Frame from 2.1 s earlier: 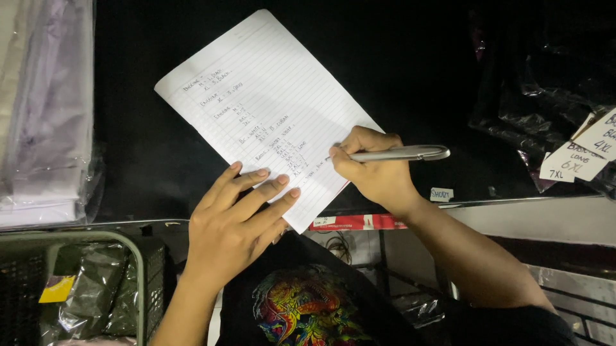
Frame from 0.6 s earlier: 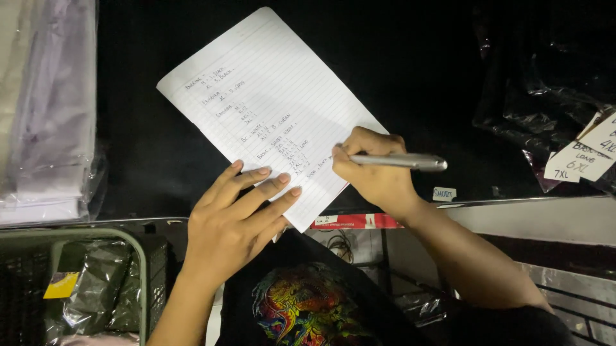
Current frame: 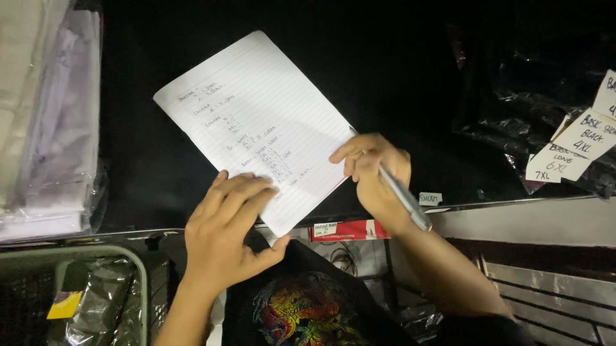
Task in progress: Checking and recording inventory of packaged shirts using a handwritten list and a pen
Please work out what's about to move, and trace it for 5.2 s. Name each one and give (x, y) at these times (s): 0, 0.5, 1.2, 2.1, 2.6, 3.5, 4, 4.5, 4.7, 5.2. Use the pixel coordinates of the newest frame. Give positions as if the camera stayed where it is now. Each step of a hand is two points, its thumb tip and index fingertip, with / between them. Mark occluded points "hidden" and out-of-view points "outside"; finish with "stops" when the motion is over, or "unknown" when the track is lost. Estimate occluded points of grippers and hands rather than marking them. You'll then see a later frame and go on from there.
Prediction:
silver pen: (395, 188) (339, 182) (364, 174) (368, 178) (375, 176) (377, 177) (376, 170) (505, 176) (578, 155) outside
bagged black shirt labeled 4XL: (558, 38) (558, 38) (558, 38) (558, 38) (558, 38) (558, 38) (558, 38) (558, 38) (558, 38) (564, 14)
stack of bagged black shirts: (544, 108) (544, 108) (544, 108) (544, 108) (544, 108) (544, 108) (544, 108) (544, 108) (544, 108) (566, 68)
left hand: (291, 231)/(274, 193) (256, 236)/(241, 189) (203, 185)/(191, 165) (216, 186)/(192, 141) (212, 184)/(189, 154) (216, 182)/(194, 161) (217, 185)/(189, 145) (215, 185)/(192, 148) (214, 185)/(189, 150) (213, 184)/(186, 148)
right hand: (365, 148)/(344, 161) (312, 164)/(328, 161) (346, 153)/(360, 148) (341, 168)/(365, 153) (345, 171)/(371, 150) (349, 172)/(373, 150) (349, 162)/(376, 145) (446, 158)/(563, 103) (526, 163)/(597, 112) (588, 114)/outside

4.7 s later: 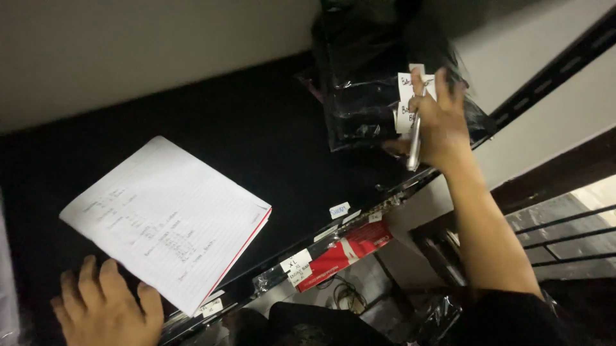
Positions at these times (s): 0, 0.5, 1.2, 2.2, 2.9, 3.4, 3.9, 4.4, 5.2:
silver pen: (416, 133) (442, 98) (441, 105) (461, 94) (459, 89) (426, 143) (383, 165) (396, 214) (416, 184)
bagged black shirt with barcode tag: hidden hidden hidden (390, 117) (369, 147) (289, 151) (288, 140) (262, 130) (262, 130)
bagged black shirt labeled 7XL: hidden (375, 132) hidden hidden hidden hidden (374, 125) (384, 142) (342, 199)
bagged black shirt labeled 4XL: (380, 50) (371, 43) (369, 37) (393, 31) (394, 23) (414, 32) (414, 32) (414, 32) (391, 88)
stack of bagged black shirts: (377, 98) (379, 80) (379, 75) (397, 54) (399, 50) (410, 82) (422, 71) (422, 71) (396, 121)
left hand: (141, 285)/(105, 265) (141, 284)/(105, 264) (140, 284)/(104, 265) (334, 175)/(321, 163) (355, 180)/(327, 171) (267, 138)/(228, 120) (280, 152)/(233, 121) (319, 187)/(310, 171) (315, 172)/(289, 150)
right hand: (389, 152)/(409, 100) (401, 105)/(432, 83) (404, 115)/(433, 81) (426, 77)/(457, 70) (431, 77)/(461, 69) (398, 134)/(436, 77) (382, 141)/(382, 141) (383, 173)/(382, 185) (376, 200)/(413, 161)

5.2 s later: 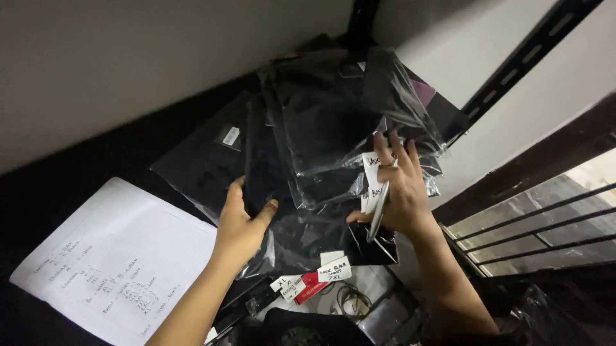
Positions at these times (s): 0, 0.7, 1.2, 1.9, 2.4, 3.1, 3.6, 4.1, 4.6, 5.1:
silver pen: (381, 202) (370, 148) (442, 203) (396, 210) (390, 210) (413, 191) (411, 153) (408, 180) (413, 181) (363, 208)
bagged black shirt labeled 7XL: (308, 226) (320, 207) (323, 204) (320, 203) (321, 203) (328, 201) stops
bagged black shirt labeled 4XL: (337, 111) (325, 74) (333, 65) stops
stack of bagged black shirts: (346, 144) (332, 115) (339, 111) stops
left hand: (276, 201)/(249, 179) (279, 195)/(253, 172) (279, 188)/(255, 177) (274, 189)/(255, 174) (271, 186)/(256, 174) (280, 206)/(265, 175) (281, 207)/(271, 179) (283, 205)/(272, 178) (282, 206)/(272, 179) (277, 219)/(273, 203)
right hand: (343, 222)/(376, 179) (332, 153)/(367, 121) (431, 161)/(436, 162) (381, 197)/(404, 199) (381, 197)/(398, 195) (389, 169)/(421, 168) (397, 125)/(413, 129) (381, 154)/(406, 154) (392, 153)/(416, 153) (338, 195)/(320, 192)

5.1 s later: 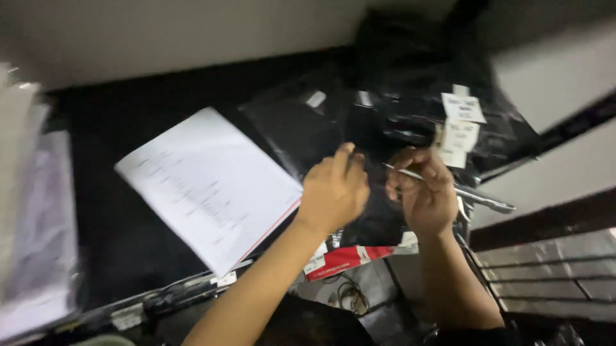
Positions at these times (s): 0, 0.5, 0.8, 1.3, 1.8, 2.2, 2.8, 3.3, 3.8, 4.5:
lined notebook with handwritten list: (210, 187) (210, 187) (198, 188) stops
silver pen: (450, 187) (278, 223) (267, 220) (258, 226) (265, 225) (259, 226) (259, 224) (267, 221) (264, 226) (271, 219)
left hand: (359, 179)/(358, 164) (207, 276)/(200, 249) (207, 279)/(200, 252) (205, 276)/(199, 261) (205, 275)/(197, 261) (208, 276)/(198, 261) (208, 276)/(199, 259) (208, 274)/(200, 257) (209, 274)/(201, 254) (212, 274)/(207, 252)
right hand: (429, 170)/(409, 163) (237, 239)/(236, 233) (224, 230)/(233, 232) (221, 234)/(234, 241) (226, 232)/(241, 239) (218, 231)/(236, 238) (216, 230)/(234, 238) (224, 226)/(237, 234) (219, 229)/(235, 238) (229, 224)/(244, 234)

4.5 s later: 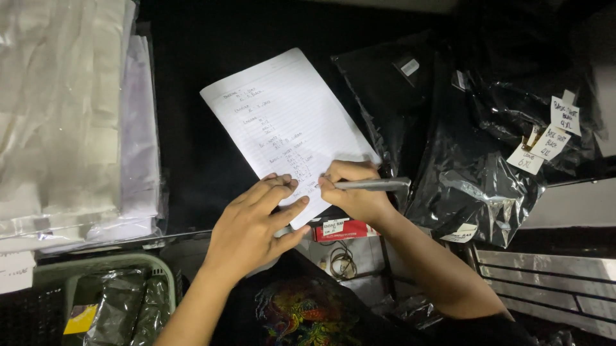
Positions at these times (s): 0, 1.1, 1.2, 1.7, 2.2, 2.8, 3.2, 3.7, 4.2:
lined notebook with handwritten list: (289, 133) (289, 133) (289, 133) (289, 133) (289, 133) (289, 133) (289, 133) (275, 136) (279, 136)
silver pen: (366, 184) (372, 183) (379, 186) (370, 196) (376, 191) (370, 198) (401, 187) (473, 178) (483, 224)
bagged black shirt with barcode tag: (387, 98) (387, 98) (387, 98) (387, 98) (387, 98) (387, 98) (387, 98) (431, 103) (441, 115)
left hand: (308, 225)/(305, 203) (306, 226)/(308, 210) (304, 225)/(308, 209) (311, 216)/(305, 168) (316, 219)/(308, 168) (314, 217)/(300, 163) (299, 215)/(286, 164) (257, 223)/(258, 170) (258, 190)/(221, 153)
right hand: (320, 179)/(335, 192) (326, 182)/(336, 189) (331, 178)/(327, 178) (348, 194)/(328, 163) (357, 173)/(338, 162) (338, 176)/(336, 160) (389, 166)/(398, 165) (461, 153)/(466, 166) (455, 196)/(467, 201)

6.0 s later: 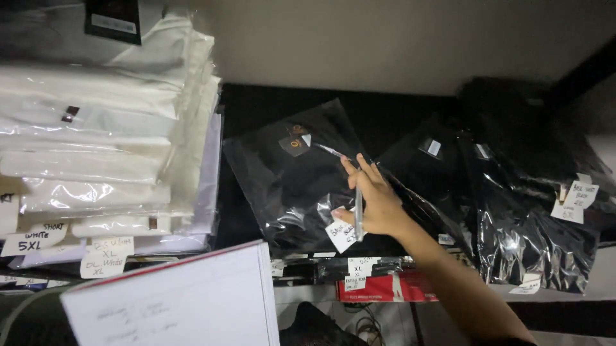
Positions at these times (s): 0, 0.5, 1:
silver pen: (359, 208) (346, 234) (386, 297)
bagged black shirt labeled 4XL: (298, 178) (303, 166) (303, 166)
right hand: (334, 217)/(353, 191) (331, 220)/(344, 213) (353, 291)/(356, 272)

